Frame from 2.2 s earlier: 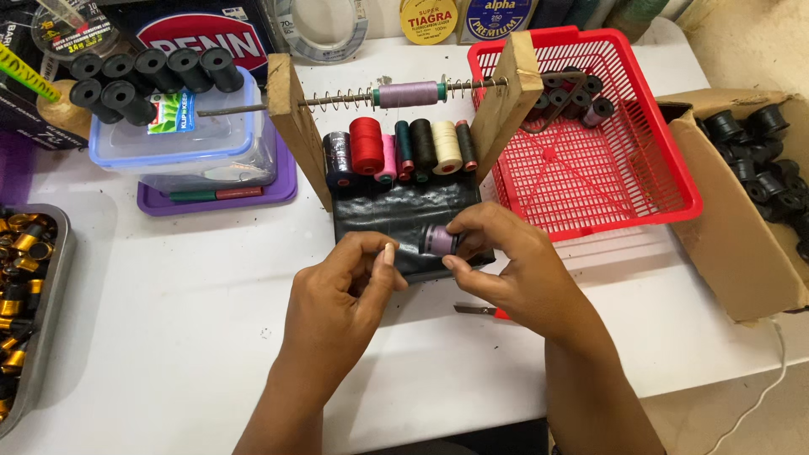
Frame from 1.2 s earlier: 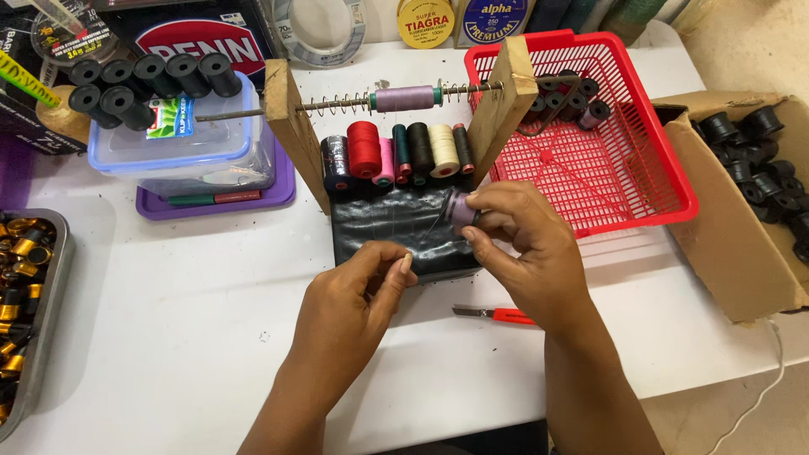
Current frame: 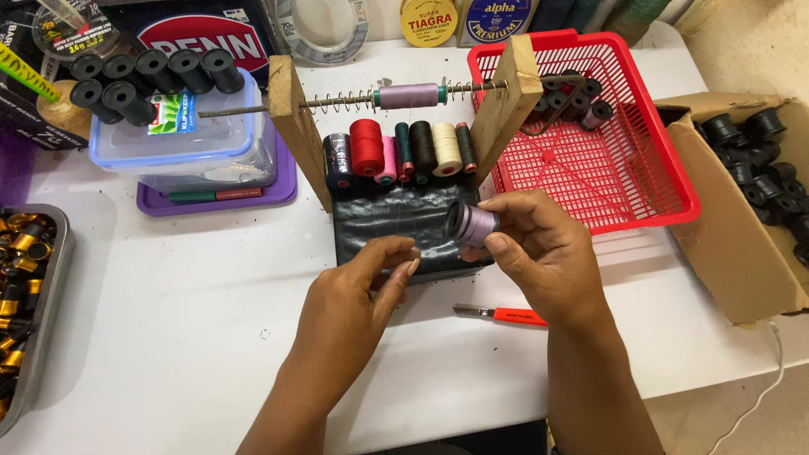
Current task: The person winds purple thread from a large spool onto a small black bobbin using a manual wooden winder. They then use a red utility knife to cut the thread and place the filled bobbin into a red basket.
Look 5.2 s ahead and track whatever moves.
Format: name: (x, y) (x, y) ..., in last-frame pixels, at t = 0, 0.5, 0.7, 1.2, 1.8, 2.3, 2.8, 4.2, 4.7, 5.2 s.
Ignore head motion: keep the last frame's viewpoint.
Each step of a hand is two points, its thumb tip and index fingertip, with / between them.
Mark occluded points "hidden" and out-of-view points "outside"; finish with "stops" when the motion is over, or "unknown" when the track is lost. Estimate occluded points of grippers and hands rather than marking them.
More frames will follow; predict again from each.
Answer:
small black bobbin with purple thread: (473, 225) (442, 315) (427, 292) (449, 223) (468, 207) (489, 199) (486, 205) (453, 238) (467, 221) (476, 210)
left hand: (412, 270)/(413, 251) (381, 256)/(391, 232) (381, 251)/(372, 219) (399, 266)/(401, 267) (401, 263)/(401, 263) (397, 262)/(397, 260) (399, 258)/(394, 252) (396, 260)/(399, 263) (402, 264)/(404, 270) (410, 268)/(412, 271)
right hand: (489, 240)/(484, 209) (464, 329)/(447, 294) (439, 313)/(431, 282) (452, 252)/(463, 218) (468, 233)/(485, 202) (489, 224)/(512, 195) (493, 229)/(507, 197) (458, 262)/(460, 237) (469, 248)/(475, 217) (480, 235)/(491, 203)

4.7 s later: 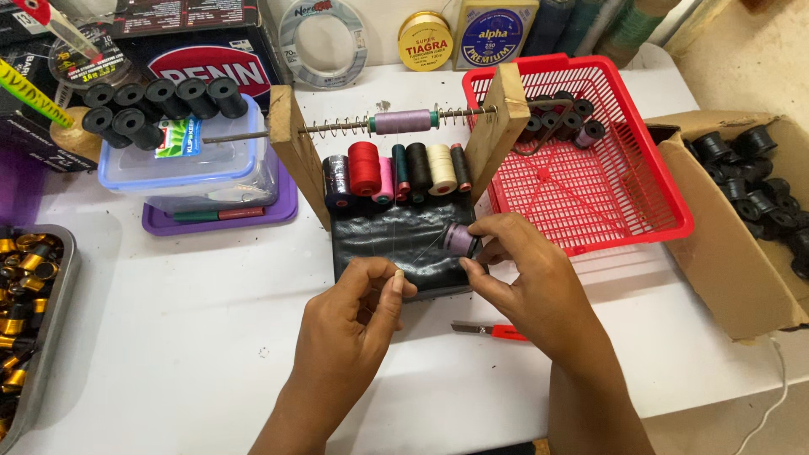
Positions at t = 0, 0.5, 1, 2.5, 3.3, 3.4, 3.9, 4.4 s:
small black bobbin with purple thread: (461, 240) (470, 229) (471, 243) (465, 238) (471, 253) (466, 264) (435, 300) (450, 253)
left hand: (397, 283)/(400, 288) (406, 287)/(408, 289) (416, 287)/(416, 286) (407, 285)/(411, 277) (411, 287)/(415, 264) (408, 287)/(414, 262) (382, 276)/(394, 256) (401, 286)/(411, 273)
right hand: (464, 267)/(469, 236) (475, 254)/(484, 222) (480, 269)/(484, 232) (468, 266)/(479, 231) (489, 268)/(486, 241) (485, 277)/(478, 254) (451, 321)/(445, 291) (456, 278)/(458, 246)

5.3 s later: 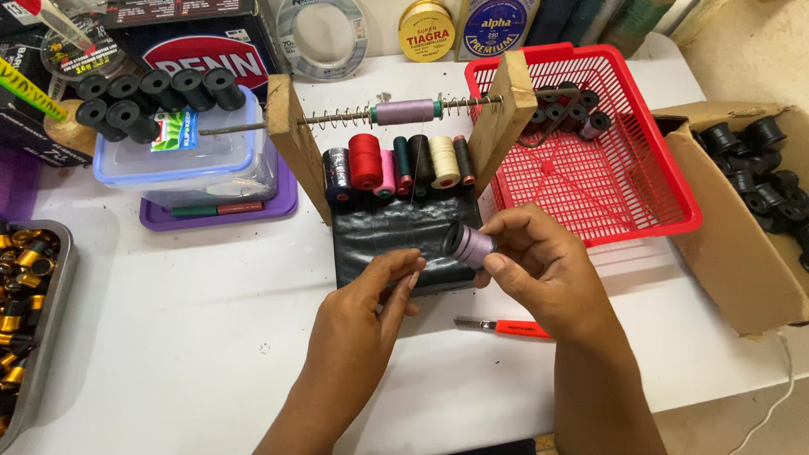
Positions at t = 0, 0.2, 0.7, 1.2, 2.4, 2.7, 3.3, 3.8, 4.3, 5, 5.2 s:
small black bobbin with purple thread: (470, 245) (469, 257) (442, 323) (443, 258) (469, 237) (470, 237) (474, 239) (468, 247) (465, 273) (433, 299) (441, 275)
left hand: (411, 285)/(419, 260) (408, 281)/(416, 260) (398, 272)/(397, 248) (402, 287)/(402, 291) (409, 281)/(416, 263) (410, 280)/(417, 263) (417, 279)/(418, 264) (410, 277)/(416, 268) (404, 273)/(410, 257) (385, 271)/(388, 263) (390, 278)/(392, 276)
right hand: (489, 260)/(486, 236) (492, 268)/(485, 248) (461, 337)/(452, 306) (448, 284)/(453, 254) (481, 261)/(489, 227) (481, 262)/(489, 227) (487, 262)/(495, 229) (484, 266)/(489, 237) (487, 292)/(478, 258) (451, 316)/(440, 291) (448, 300)/(448, 276)

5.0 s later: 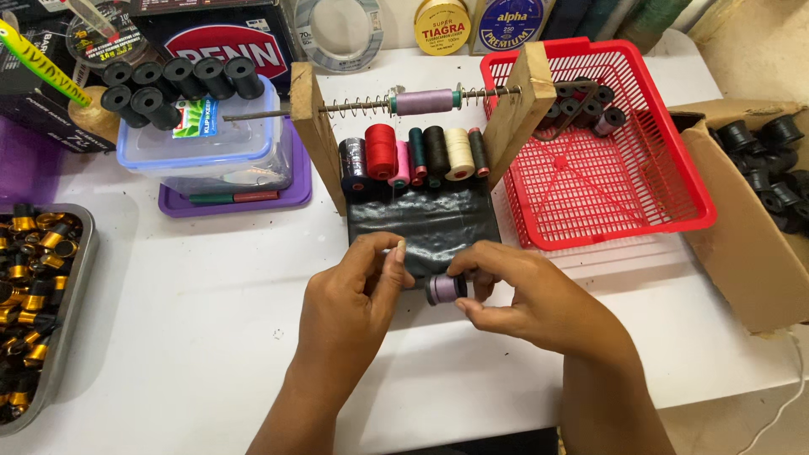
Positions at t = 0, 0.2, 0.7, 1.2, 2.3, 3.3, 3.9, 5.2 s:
small black bobbin with purple thread: (445, 288) (453, 265) (470, 232) (485, 220) (483, 252) (459, 247) (478, 229) (454, 255)
left hand: (400, 258)/(402, 250) (405, 265)/(407, 263) (418, 274)/(417, 276) (425, 274)/(426, 280) (434, 274)/(437, 267) (410, 280)/(410, 285) (428, 275)/(425, 284) (436, 266)/(442, 246)
right hand: (463, 305)/(453, 280) (461, 289)/(461, 265) (474, 256)/(482, 228) (491, 245)/(504, 215) (504, 260)/(496, 241) (464, 274)/(467, 245) (488, 253)/(496, 224) (444, 276)/(454, 244)

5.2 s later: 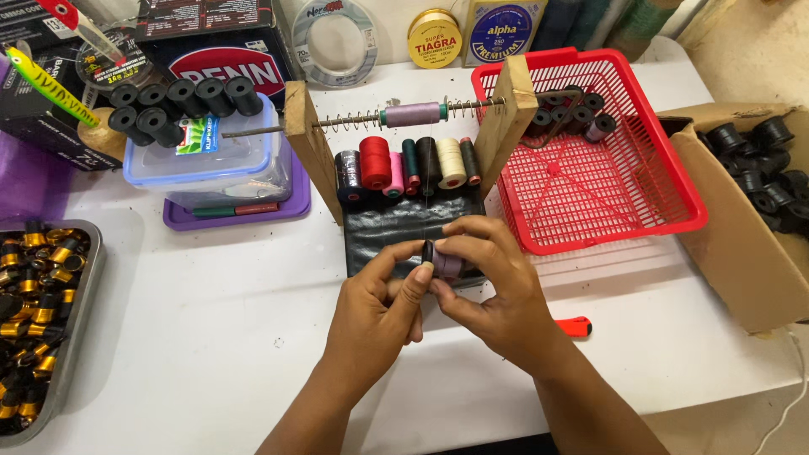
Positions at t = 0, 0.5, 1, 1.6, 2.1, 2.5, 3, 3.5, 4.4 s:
small black bobbin with purple thread: (444, 260) (448, 265) (448, 261) (444, 265) (444, 263) (449, 261) (456, 257) (452, 262) (463, 255)
left hand: (426, 271)/(433, 252) (432, 273)/(436, 255) (432, 275)/(436, 252) (428, 271)/(435, 257) (427, 272)/(435, 255) (433, 279)/(437, 246) (435, 280)/(438, 242) (435, 281)/(439, 249) (441, 286)/(446, 254)
right hand: (434, 280)/(442, 249) (439, 278)/(443, 252) (446, 271)/(442, 252) (431, 281)/(433, 247) (435, 280)/(436, 247) (442, 284)/(453, 239) (462, 280)/(466, 241) (457, 280)/(445, 249) (467, 275)/(463, 231)

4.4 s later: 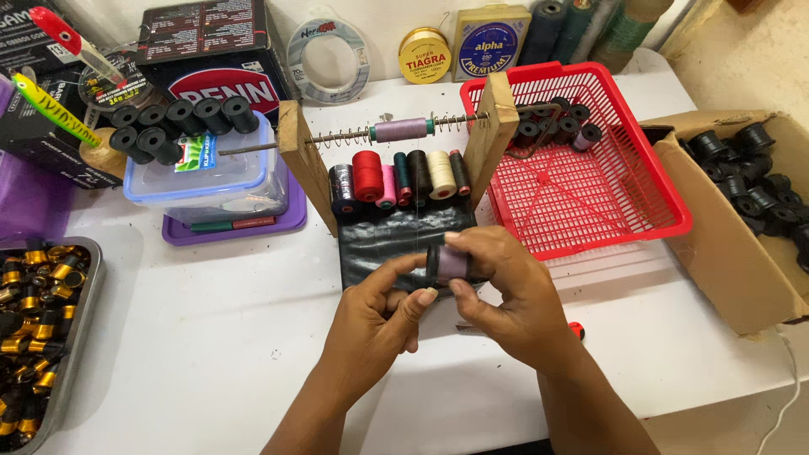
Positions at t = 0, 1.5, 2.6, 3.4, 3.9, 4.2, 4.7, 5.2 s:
small black bobbin with purple thread: (451, 263) (423, 347) (475, 224) (462, 284) (426, 329) (436, 264) (453, 243) (479, 230)
left hand: (431, 293)/(436, 262) (358, 260)/(363, 234) (406, 293)/(406, 288) (401, 279)/(404, 276) (360, 266)/(360, 232) (378, 283)/(391, 283) (386, 292)/(401, 294) (401, 288)/(405, 289)
right hand: (456, 283)/(451, 240) (434, 354)/(431, 338) (477, 245)/(489, 219) (483, 299)/(468, 268) (441, 347)/(433, 321) (440, 288)/(446, 255) (454, 269)/(463, 237) (491, 248)/(496, 224)

